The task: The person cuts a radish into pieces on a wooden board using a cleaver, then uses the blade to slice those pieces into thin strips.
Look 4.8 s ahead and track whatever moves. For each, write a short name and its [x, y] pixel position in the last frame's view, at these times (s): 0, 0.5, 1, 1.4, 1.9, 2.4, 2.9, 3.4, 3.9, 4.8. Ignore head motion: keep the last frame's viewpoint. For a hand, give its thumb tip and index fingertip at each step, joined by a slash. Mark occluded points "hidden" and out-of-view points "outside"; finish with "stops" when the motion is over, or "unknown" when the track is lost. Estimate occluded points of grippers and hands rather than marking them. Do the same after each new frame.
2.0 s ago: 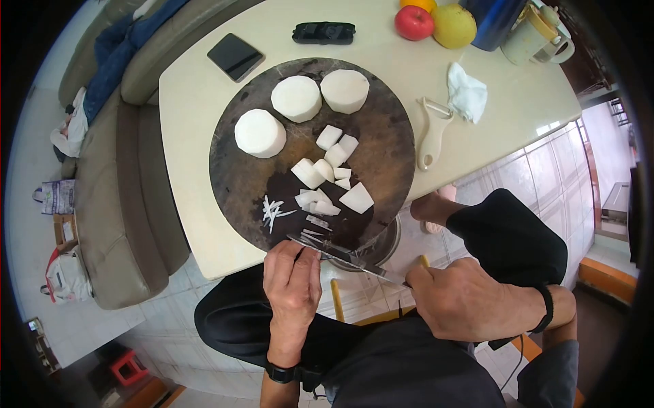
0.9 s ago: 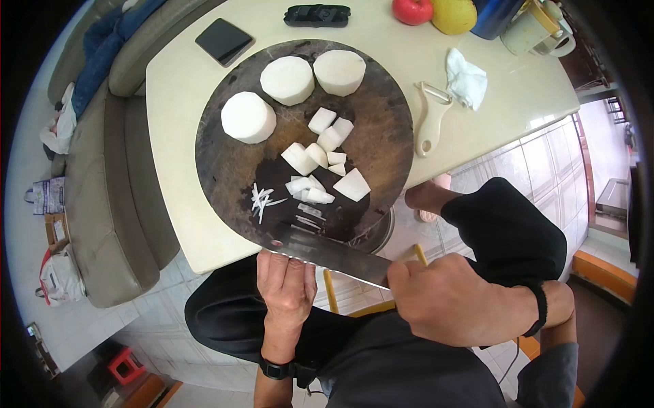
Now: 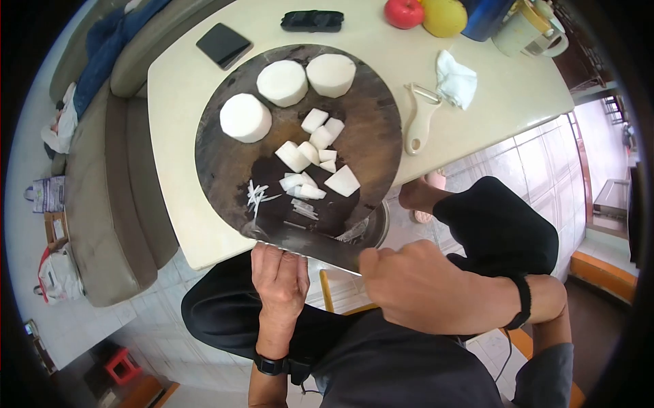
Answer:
steel cleaver: [309, 248] [320, 243] [327, 248] [328, 252] [325, 249] [305, 259] [316, 253] [308, 261] [337, 208] [345, 185]
left hand: [299, 252]/[295, 241] [299, 253]/[297, 242] [292, 261]/[285, 247] [289, 260]/[282, 246] [293, 257]/[289, 243] [295, 267]/[289, 254] [294, 261]/[288, 247] [293, 266]/[290, 251] [307, 242]/[302, 213] [297, 239]/[303, 223]
right hand: [386, 289]/[383, 272] [408, 284]/[406, 269] [413, 285]/[409, 270] [415, 288]/[410, 272] [411, 291]/[407, 274] [386, 297]/[381, 284] [400, 300]/[397, 284] [389, 296]/[387, 283] [427, 265]/[431, 251] [432, 233]/[436, 230]

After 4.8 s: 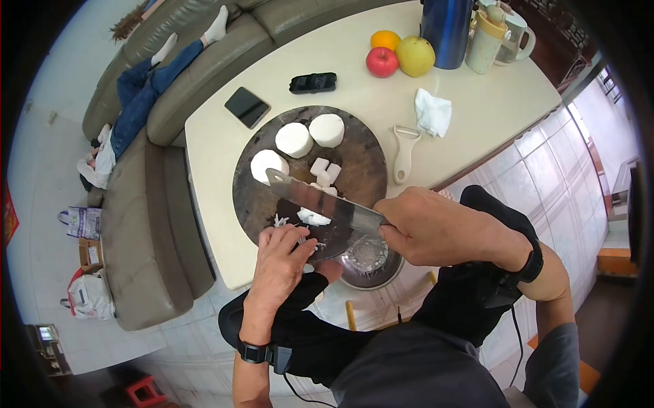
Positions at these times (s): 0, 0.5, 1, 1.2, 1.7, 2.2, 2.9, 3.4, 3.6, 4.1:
steel cleaver: [329, 205] [334, 201] [335, 199] [333, 202] [344, 194] [346, 212] [335, 261] stops
left hand: [310, 254]/[313, 240] [284, 236]/[281, 232] [284, 234]/[282, 232] [291, 229]/[289, 227] [306, 224]/[302, 208] [305, 246]/[303, 233] [312, 272]/[313, 255] [315, 279]/[313, 262] [313, 276]/[314, 260] [313, 270]/[313, 256]
right hand: [392, 231]/[400, 231] [397, 228]/[403, 228] [400, 226]/[404, 225] [398, 228]/[401, 225] [404, 224]/[411, 223] [406, 239]/[410, 234] [400, 285]/[401, 274] [402, 285]/[405, 274] [398, 283]/[397, 271] [399, 285]/[399, 274]

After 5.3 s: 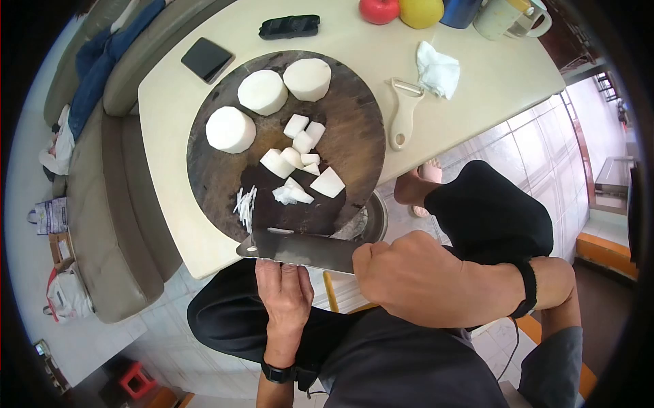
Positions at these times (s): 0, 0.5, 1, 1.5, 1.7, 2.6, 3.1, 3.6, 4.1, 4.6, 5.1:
steel cleaver: [302, 251] [319, 253] [321, 250] [319, 248] [308, 257] [318, 219] [312, 223] [322, 216] [316, 229] [310, 242] [310, 239]
left hand: [295, 264]/[294, 251] [293, 261]/[290, 249] [291, 263]/[290, 248] [291, 263]/[289, 246] [292, 264]/[291, 248] [294, 258]/[292, 239] [285, 259]/[284, 253] [246, 217]/[237, 202] [272, 223]/[245, 200] [243, 206]/[238, 194] [245, 217]/[238, 193]
right hand: [387, 283]/[385, 269] [406, 281]/[404, 269] [408, 282]/[402, 268] [413, 269]/[409, 256] [395, 278]/[387, 267] [403, 256]/[413, 246] [400, 257]/[411, 248] [395, 261]/[400, 256] [383, 272]/[397, 277] [367, 284]/[379, 292] [353, 284]/[358, 294]

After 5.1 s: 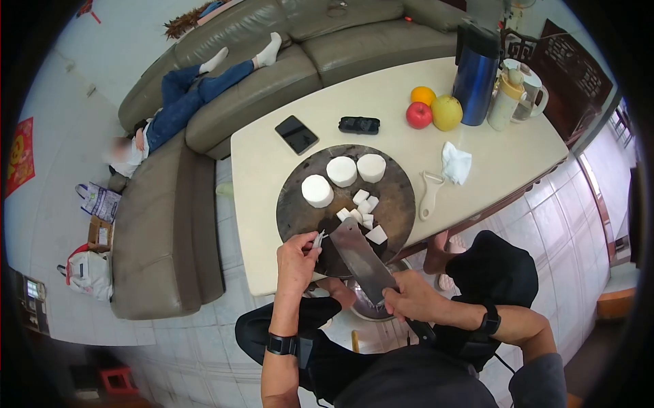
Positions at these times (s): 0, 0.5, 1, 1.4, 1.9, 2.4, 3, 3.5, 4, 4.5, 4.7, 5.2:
steel cleaver: [363, 262] [349, 262] [374, 289] [410, 312] [406, 303] [405, 299] [411, 288] stops
bunch of thin radish strips: [319, 241] [320, 243] [342, 276] [383, 294] hidden hidden hidden hidden hidden hidden hidden hidden
left hand: [316, 250]/[315, 233] [321, 254]/[319, 233] [346, 287]/[337, 269] [382, 302]/[378, 290] [374, 297]/[373, 289] [376, 294]/[376, 288] [373, 302]/[372, 295] [348, 281]/[339, 252] [325, 260]/[318, 249] [312, 248]/[310, 247] [314, 250]/[314, 248] [356, 299]/[355, 297]
right hand: [386, 294]/[388, 305] [362, 290]/[366, 300] [399, 323]/[402, 331] [426, 332]/[430, 342] [418, 318]/[419, 325] [417, 317]/[419, 324] [422, 308]/[422, 316] stops

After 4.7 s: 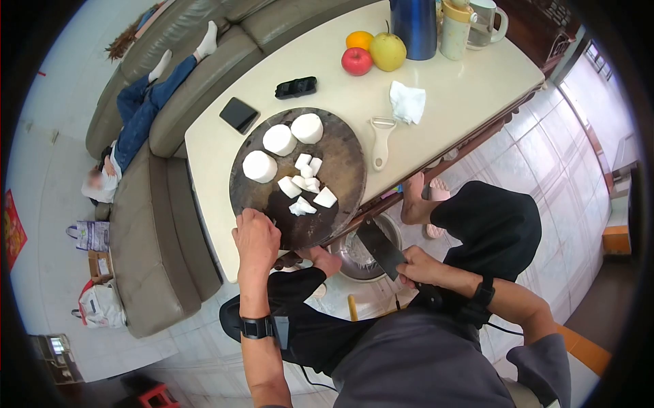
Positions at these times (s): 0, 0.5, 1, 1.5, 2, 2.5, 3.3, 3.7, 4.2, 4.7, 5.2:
steel cleaver: [381, 248] [385, 245] [389, 242] [391, 241] [389, 244] [387, 244] [379, 266] [315, 240] [297, 246] stops
thin radish slice: hidden hidden hidden hidden hidden [296, 213] [272, 231] [276, 237] stops
left hand: [267, 227]/[266, 225] [321, 268]/[320, 266] [346, 260]/[344, 257] [344, 263]/[342, 261] [301, 220]/[293, 203] [290, 219]/[286, 213] [264, 243]/[265, 232] [273, 256]/[270, 239] [284, 256]/[279, 249] stops
right hand: [399, 269]/[401, 277] [401, 267]/[404, 273] [403, 263]/[404, 270] [405, 262]/[407, 271] [405, 268]/[408, 274] [405, 268]/[407, 274] [420, 289]/[425, 280] [362, 261]/[369, 253] [359, 266]/[346, 249] [344, 265]/[334, 249] [352, 265]/[342, 247]

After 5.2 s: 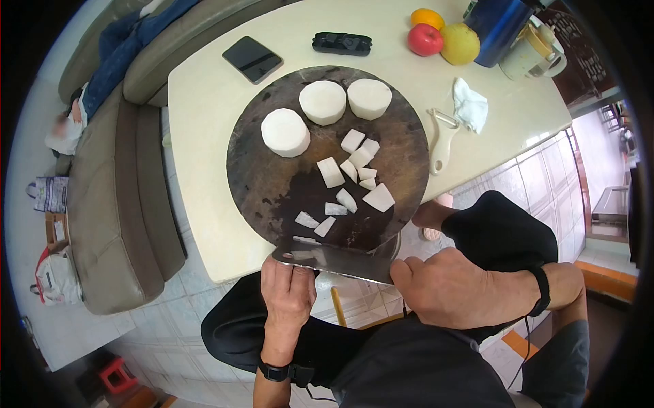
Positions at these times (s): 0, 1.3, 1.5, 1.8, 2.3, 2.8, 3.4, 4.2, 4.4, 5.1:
steel cleaver: [335, 261] [327, 252] [332, 257] [320, 259] [332, 257] [316, 262] [342, 226] [348, 222] [349, 222] [344, 230]
left hand: [305, 266]/[305, 254] [303, 265]/[303, 258] [302, 267]/[303, 259] [303, 271]/[305, 261] [302, 269]/[304, 257] [302, 270]/[304, 262] [309, 240]/[309, 225] [299, 254]/[306, 239] [310, 254]/[312, 243] [294, 251]/[294, 236]
right hand: [418, 296]/[410, 275] [408, 282]/[402, 267] [417, 281]/[409, 267] [400, 278]/[395, 268] [410, 276]/[410, 267] [390, 287]/[388, 272] [414, 268]/[416, 259] [412, 261]/[420, 259] [416, 260]/[422, 256] [414, 268]/[417, 261]

